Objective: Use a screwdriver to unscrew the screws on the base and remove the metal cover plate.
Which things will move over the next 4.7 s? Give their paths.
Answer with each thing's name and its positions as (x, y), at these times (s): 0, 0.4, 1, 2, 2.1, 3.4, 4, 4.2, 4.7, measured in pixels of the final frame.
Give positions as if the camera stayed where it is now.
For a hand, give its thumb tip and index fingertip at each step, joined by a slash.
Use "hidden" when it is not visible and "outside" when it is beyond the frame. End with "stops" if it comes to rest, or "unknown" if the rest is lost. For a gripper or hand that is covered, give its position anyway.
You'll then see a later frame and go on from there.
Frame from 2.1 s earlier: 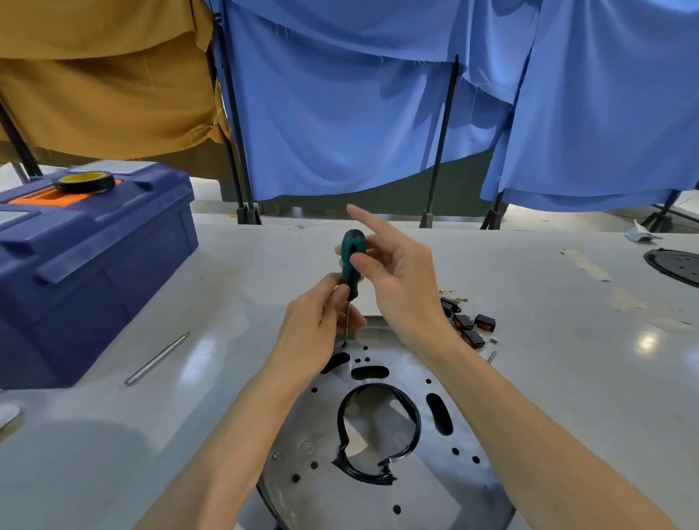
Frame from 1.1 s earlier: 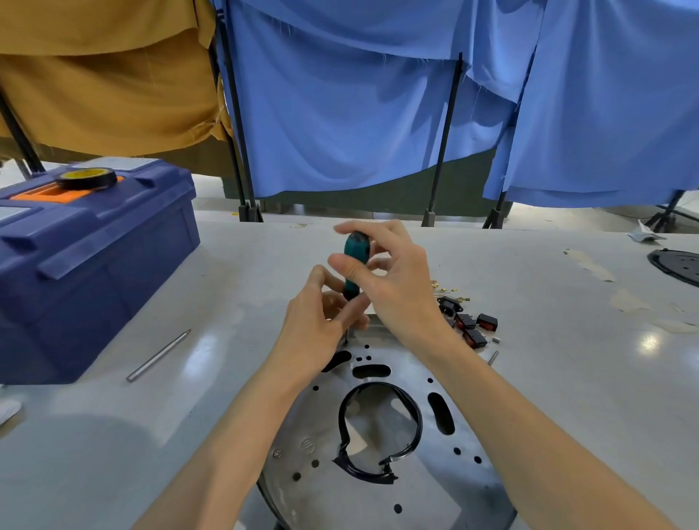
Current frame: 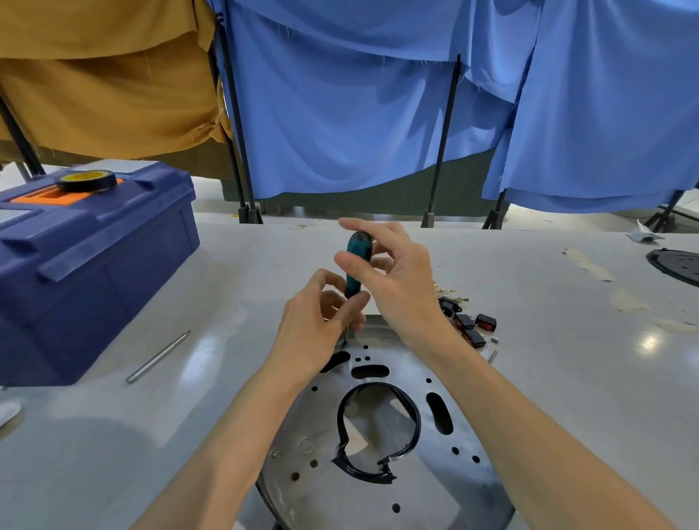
left hand: (365, 290)/(358, 288) (355, 283)/(361, 279) (359, 290)/(352, 286) (350, 286)/(361, 289) (362, 290)/(352, 286) (353, 286)/(364, 281) (358, 292)/(360, 271) (343, 286)/(358, 288) (361, 289)/(358, 277)
right hand: (338, 254)/(340, 220) (345, 258)/(340, 214) (332, 255)/(331, 228) (363, 254)/(346, 220) (339, 251)/(335, 232) (357, 261)/(346, 216) (331, 267)/(327, 228) (361, 262)/(345, 219) (334, 260)/(336, 228)

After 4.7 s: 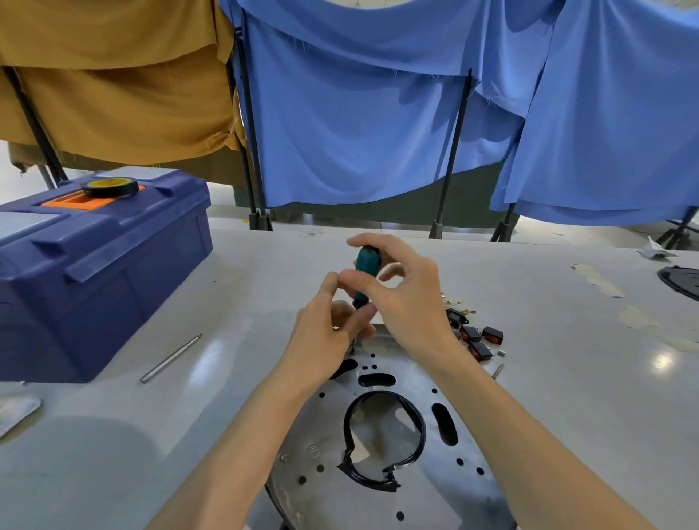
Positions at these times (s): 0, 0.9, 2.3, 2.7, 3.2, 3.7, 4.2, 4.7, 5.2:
teal-handled screwdriver: (362, 296) (363, 293) (400, 308) (428, 334) stops
left hand: (370, 298)/(367, 286) (360, 293)/(373, 293) (347, 322)/(362, 323) (345, 332)/(353, 328) (356, 339)/(360, 338) (354, 344)/(362, 343) stops
right hand: (345, 270)/(348, 239) (368, 269)/(361, 228) (374, 349)/(368, 328) (368, 360)/(367, 337) (374, 351)/(370, 339) (379, 348)/(372, 338) (374, 351)/(374, 338) (376, 350)/(371, 339) (368, 354)/(371, 339)

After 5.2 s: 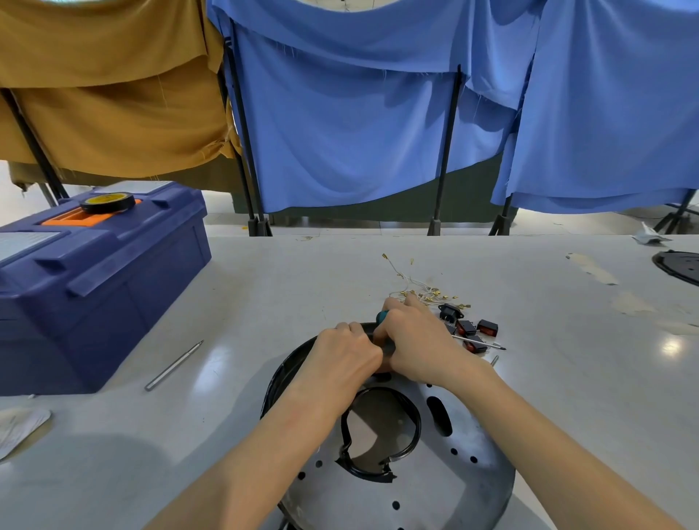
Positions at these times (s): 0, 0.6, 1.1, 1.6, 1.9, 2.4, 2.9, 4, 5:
teal-handled screwdriver: (421, 329) (394, 304) (388, 281) (383, 291) (381, 293) (367, 293) (357, 291) stops
left hand: (345, 346)/(356, 342) (334, 332)/(333, 322) (322, 332)/(327, 320) (321, 330)/(329, 320) (319, 332)/(329, 321) (346, 313)/(345, 305) (358, 292)/(365, 295) (360, 300)/(343, 301) (363, 295)/(362, 294)
right hand: (364, 352)/(367, 337) (396, 323)/(358, 321) (385, 248)/(393, 240) (377, 262)/(387, 252) (374, 264)/(384, 254) (353, 271)/(357, 235) (338, 271)/(350, 242) (333, 280)/(332, 245) (338, 274)/(334, 249)

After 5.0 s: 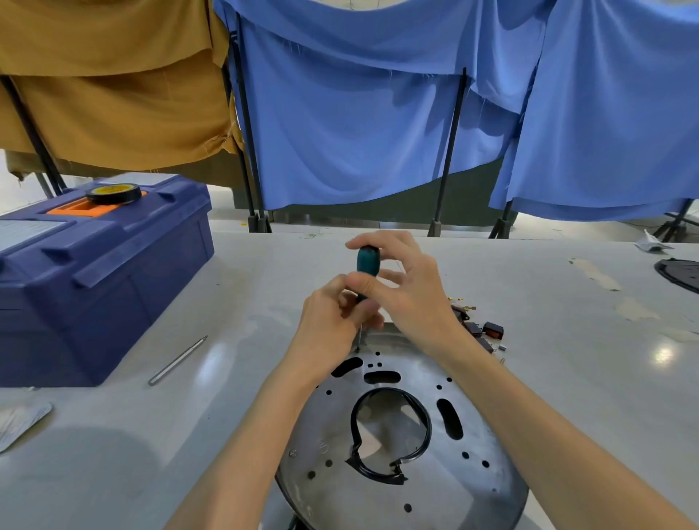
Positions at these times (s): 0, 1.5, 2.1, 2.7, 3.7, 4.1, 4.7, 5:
teal-handled screwdriver: (365, 293) (372, 295) (368, 293) (369, 291) (367, 290) (372, 292) (378, 293) (431, 260)
left hand: (374, 294)/(373, 293) (379, 303)/(370, 297) (373, 300)/(370, 296) (369, 293)/(376, 299) (367, 296)/(375, 296) (377, 305)/(371, 300) (367, 323)/(369, 302) (349, 330)/(367, 325)
right hand: (351, 272)/(348, 247) (360, 272)/(359, 237) (357, 271)/(355, 242) (376, 266)/(359, 238) (377, 269)/(360, 237) (377, 268)/(367, 240) (373, 265)/(372, 232) (397, 261)/(393, 229)

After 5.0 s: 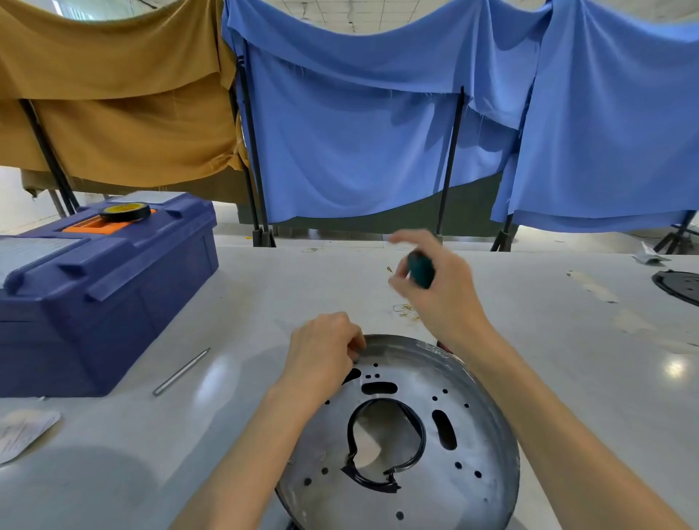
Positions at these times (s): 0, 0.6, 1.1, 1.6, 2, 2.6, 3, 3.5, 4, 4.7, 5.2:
teal-handled screwdriver: (423, 273) (415, 344) (416, 342) (415, 343) (418, 344) (417, 342) (417, 343) (414, 319) (518, 346) (503, 340) (453, 336)
round metal cooker base with perforated plate: (389, 444) (388, 444) (387, 444) (388, 444) (388, 443) (387, 443) (387, 443) (387, 443) (386, 441) (377, 431) (365, 410)
left hand: (346, 341)/(364, 337) (352, 345)/(366, 343) (359, 351)/(366, 355) (353, 348)/(362, 350) (325, 382)/(337, 376) (341, 368)/(353, 361) (339, 367)/(351, 359) (359, 304)/(374, 302) (352, 348)/(346, 347) (331, 344)/(328, 348) (287, 355)/(297, 314)
right hand: (391, 275)/(386, 245) (392, 351)/(387, 355) (396, 350)/(384, 354) (389, 355)/(382, 351) (394, 351)/(388, 349) (398, 352)/(383, 351) (399, 354)/(397, 356) (374, 330)/(377, 324) (504, 360)/(521, 360) (457, 350)/(494, 369) (435, 345)/(440, 345)

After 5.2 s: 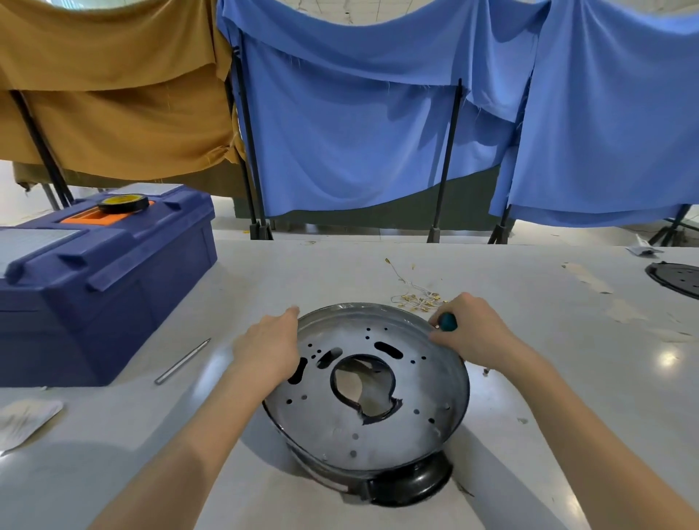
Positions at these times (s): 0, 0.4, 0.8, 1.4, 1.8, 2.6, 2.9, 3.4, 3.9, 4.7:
teal-handled screwdriver: (450, 325) (458, 332) (487, 266) (475, 325) (477, 324) (453, 313) (439, 310) (453, 309) (462, 316) (465, 315)
round metal cooker base with perforated plate: (365, 396) (367, 391) (358, 382) (358, 379) (359, 378) (374, 370) stops
left hand: (288, 344)/(297, 305) (371, 354)/(384, 318) (420, 407)/(424, 365) (424, 400)/(424, 365) (424, 401)/(425, 365) (458, 316)/(465, 314) (462, 318)/(441, 318) (454, 316)/(454, 325) (460, 316)/(479, 324) (467, 325)/(461, 330)
right hand: (433, 334)/(438, 334) (452, 347)/(452, 344) (452, 245)/(463, 271) (476, 264)/(495, 297) (477, 263)/(496, 297) (442, 247)/(443, 275) (428, 258)/(438, 260) (436, 285)/(440, 261) (456, 288)/(450, 266) (454, 286)/(447, 265)

